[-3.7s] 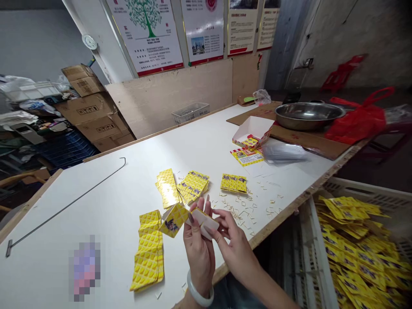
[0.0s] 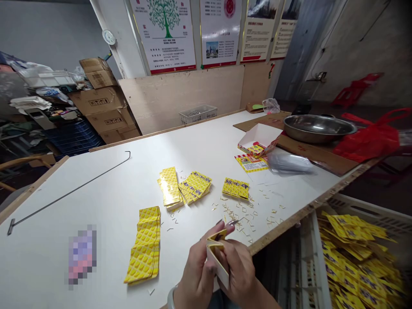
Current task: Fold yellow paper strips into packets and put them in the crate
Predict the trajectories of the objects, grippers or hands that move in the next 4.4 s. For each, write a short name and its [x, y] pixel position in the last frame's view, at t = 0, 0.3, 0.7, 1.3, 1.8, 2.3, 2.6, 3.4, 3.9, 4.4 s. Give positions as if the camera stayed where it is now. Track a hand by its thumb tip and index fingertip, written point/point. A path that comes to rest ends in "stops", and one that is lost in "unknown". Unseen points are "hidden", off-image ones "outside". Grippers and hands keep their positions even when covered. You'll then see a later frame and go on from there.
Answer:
yellow printed paper strips: [219, 255] [210, 243] [205, 243] [231, 201] [236, 179] stops
yellow printed paper strips: [195, 186] [195, 186] [195, 186] [195, 186] [195, 186] [197, 184] [193, 187] [201, 211] [201, 206] [201, 203]
left hand: [213, 257]/[221, 225] [203, 216]/[215, 212] [201, 212]/[216, 216] [210, 202]/[225, 216] [195, 185]/[191, 176] [200, 200]/[196, 187] [186, 189]/[176, 182] [200, 209]/[201, 207] [197, 204]/[200, 205] [189, 185]/[194, 185]
right hand: [218, 255]/[210, 246] [215, 227]/[207, 230] [234, 223]/[233, 212] [238, 196]/[238, 198] [241, 178]/[241, 175] unknown

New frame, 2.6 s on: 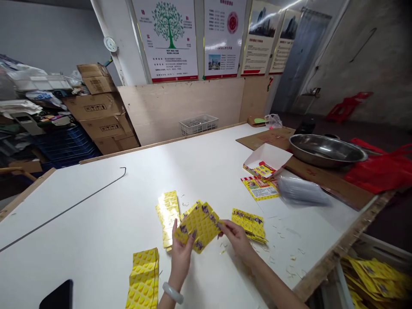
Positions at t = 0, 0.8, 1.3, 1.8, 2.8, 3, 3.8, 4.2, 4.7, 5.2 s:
yellow printed paper strips: [200, 226] [207, 259] [208, 253] [209, 256] [197, 239] [197, 239] [202, 277] [202, 275] [210, 258] [231, 256]
left hand: [193, 233]/[180, 220] [210, 261]/[210, 256] [206, 253]/[208, 252] [198, 236]/[203, 231] [195, 245]/[190, 238] [195, 245]/[190, 238] [199, 282]/[196, 281] [186, 288]/[173, 257] [222, 284]/[202, 244] [239, 276]/[238, 245]
right hand: [219, 222]/[213, 223] [219, 257]/[217, 243] [221, 248]/[220, 247] [222, 229]/[217, 237] [215, 236]/[218, 221] [214, 236]/[218, 222] [212, 255]/[216, 259] [220, 249]/[219, 254] [218, 247]/[217, 249] [238, 249]/[231, 242]

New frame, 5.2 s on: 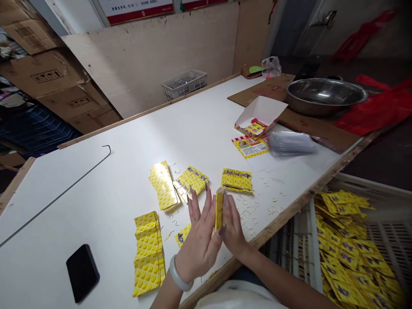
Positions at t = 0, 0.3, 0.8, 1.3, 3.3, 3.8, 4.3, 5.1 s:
yellow printed paper strips: [220, 210] [204, 206] [200, 219] [192, 243] [181, 247] [185, 230] [177, 219] [199, 214]
left hand: [221, 228]/[221, 203] [195, 198]/[198, 208] [185, 198]/[192, 195] [193, 214]/[200, 227] [196, 230]/[191, 229] unknown
right hand: [223, 206]/[217, 201] [207, 205]/[209, 202] [204, 202]/[204, 207] [208, 227]/[203, 229] [204, 213]/[214, 225] [206, 227]/[206, 241] [208, 228]/[205, 224] [221, 214]/[228, 227]

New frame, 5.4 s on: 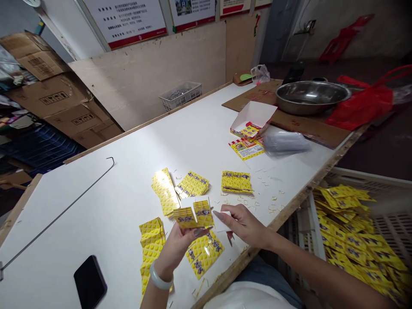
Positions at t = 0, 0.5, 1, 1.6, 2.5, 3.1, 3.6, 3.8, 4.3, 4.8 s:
yellow printed paper strips: [198, 215] [198, 215] [195, 214] [202, 217] [214, 220] [229, 239] [230, 242] [229, 244] [226, 241] [227, 236]
left hand: [199, 227]/[200, 210] [206, 219]/[207, 218] [205, 222]/[209, 222] [205, 227]/[208, 225] [200, 239]/[194, 209] [197, 238]/[207, 242] [209, 247]/[215, 229] [215, 246]/[222, 218] [223, 249]/[227, 224] [219, 238]/[225, 240]
right hand: [218, 215]/[226, 227] [218, 217]/[219, 218] [219, 224]/[210, 219] [217, 223]/[207, 203] [220, 231]/[230, 238] [224, 243]/[243, 244] [233, 245]/[253, 253] [234, 241]/[248, 250] [239, 244]/[239, 246] [237, 240]/[229, 228]

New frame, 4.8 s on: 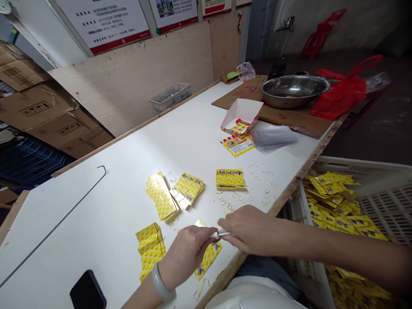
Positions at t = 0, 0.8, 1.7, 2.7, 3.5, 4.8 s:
yellow printed paper strips: [219, 234] [219, 226] [231, 179] stops
yellow printed paper strips: [208, 256] [208, 256] [199, 244] [172, 228] [190, 235] [200, 263]
left hand: [212, 238]/[219, 238] [198, 216]/[212, 238] [197, 254]/[183, 228] [178, 235]/[154, 224] [211, 243]/[195, 209] [203, 231]/[213, 244]
right hand: [230, 237]/[222, 226] [229, 206]/[228, 204] [220, 209]/[219, 206] [199, 225]/[195, 223] [203, 231]/[216, 231] [205, 224]/[216, 224]

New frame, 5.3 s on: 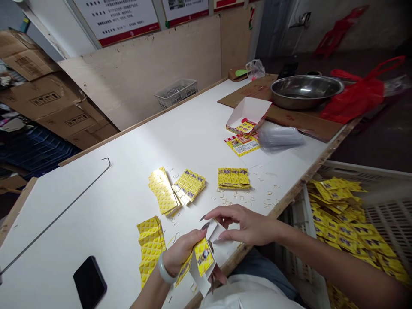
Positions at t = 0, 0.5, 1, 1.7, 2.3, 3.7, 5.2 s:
yellow printed paper strips: [202, 256] [208, 267] [222, 237] [243, 260] [246, 278] [251, 283] outside
left hand: [208, 228]/[210, 257] [215, 242]/[208, 282] [214, 231]/[234, 235] [232, 269]/[239, 270] [240, 277]/[243, 259] [229, 286]/[243, 266] outside/[256, 294]
right hand: [219, 239]/[205, 220] [229, 247]/[214, 233] [251, 245]/[254, 254] [253, 256]/[254, 264] [270, 297]/[256, 300] [260, 271]/[263, 276] outside

